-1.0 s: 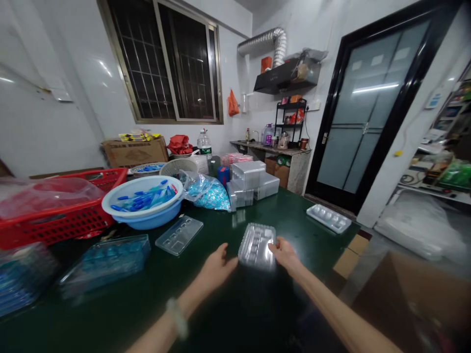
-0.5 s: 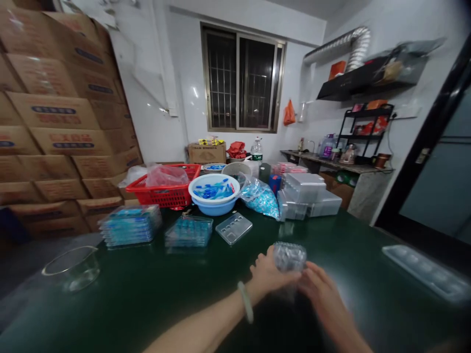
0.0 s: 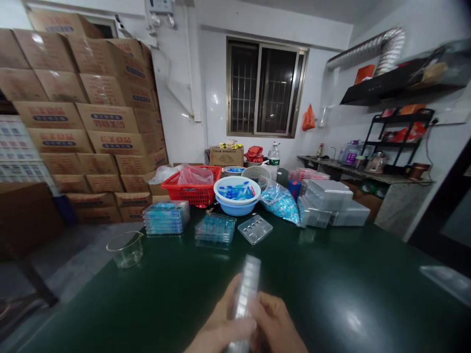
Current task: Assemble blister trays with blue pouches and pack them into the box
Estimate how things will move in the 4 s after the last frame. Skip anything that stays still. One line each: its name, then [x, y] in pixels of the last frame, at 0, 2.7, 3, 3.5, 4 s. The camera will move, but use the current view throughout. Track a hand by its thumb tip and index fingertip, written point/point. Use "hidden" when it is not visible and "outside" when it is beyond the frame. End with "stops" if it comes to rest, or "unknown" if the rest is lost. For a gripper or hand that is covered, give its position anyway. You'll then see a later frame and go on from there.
stack of clear empty blister trays: [245, 302] hidden [164, 307] [165, 331] [198, 313]
short stack of trays filled with blue pouches: [216, 230] [204, 221] [209, 221] stops
right hand: [250, 297]/[244, 323] [209, 227]/[207, 224] [168, 314]/[177, 323] [205, 298]/[207, 309] [214, 301]/[216, 299]

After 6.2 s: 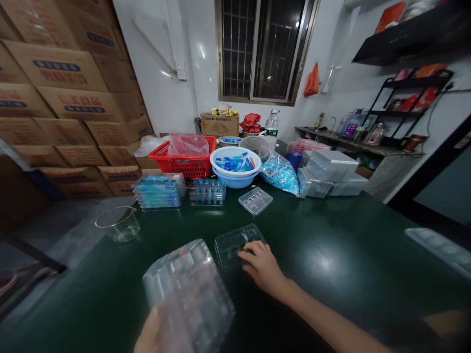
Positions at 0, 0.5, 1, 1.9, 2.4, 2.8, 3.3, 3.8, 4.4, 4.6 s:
stack of clear empty blister trays: [190, 297] [202, 301] [204, 305] [143, 315] [207, 299] [210, 309] [187, 296] [179, 299] [227, 295] [230, 298]
clear blister tray: [240, 245] [211, 219] stops
clear blister tray: hidden hidden hidden [230, 255] [168, 263] stops
clear blister tray: hidden hidden hidden hidden hidden hidden [285, 234] [257, 240] stops
left hand: [166, 299]/[175, 298] [192, 292]/[212, 287] unknown
right hand: [248, 264]/[238, 255] [195, 327]/[209, 323] [204, 316]/[211, 324] [241, 267]/[243, 270] outside [211, 348]/outside [302, 252]/[306, 260] [264, 253]/[268, 257] [222, 348]/[232, 343] [230, 337]/[236, 343]

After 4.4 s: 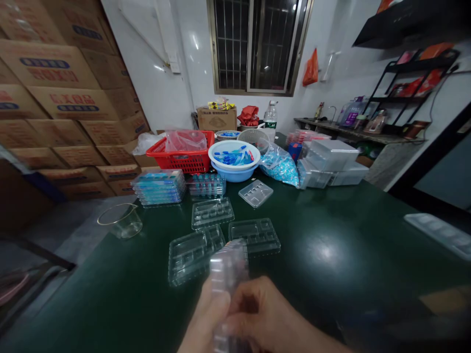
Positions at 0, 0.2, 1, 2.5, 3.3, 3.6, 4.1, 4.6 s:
stack of clear empty blister trays: [229, 284] [232, 287] [226, 276] hidden [211, 256] [224, 268] [230, 289] [210, 282]
clear whitish blister tray: [255, 193] [255, 193] [255, 193] [255, 190] [257, 179] [261, 181] stops
clear blister tray: hidden hidden [293, 239] [280, 229] stops
right hand: [226, 333]/[235, 328] [233, 322]/[239, 328] [318, 241]/[323, 253] [255, 212]/[256, 198] [251, 185]/[254, 180] [226, 257]/[233, 263] [242, 297]/[246, 307] [268, 224]/[276, 232]

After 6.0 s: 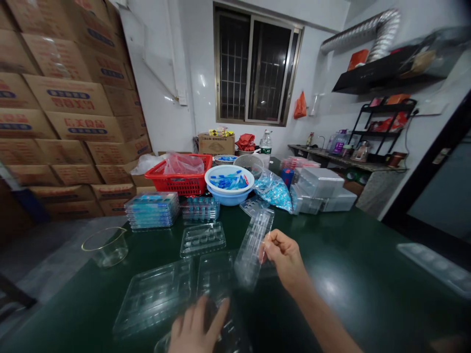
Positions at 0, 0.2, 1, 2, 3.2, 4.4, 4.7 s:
stack of clear empty blister trays: [204, 328] [206, 329] [209, 325] [209, 325] outside [279, 223] [276, 223]
clear blister tray: [156, 295] [156, 295] [156, 295] [154, 291] [142, 290] hidden hidden
clear blister tray: [272, 258] [272, 258] [274, 259] [264, 262] [257, 259] stops
clear blister tray: [254, 247] [251, 250] [241, 226] [244, 229] stops
right hand: [265, 242]/[268, 250] [259, 249]/[261, 257] [279, 282]/[269, 267] [272, 285]/[260, 274] outside [288, 232]/[284, 234] [283, 234]/[278, 228]

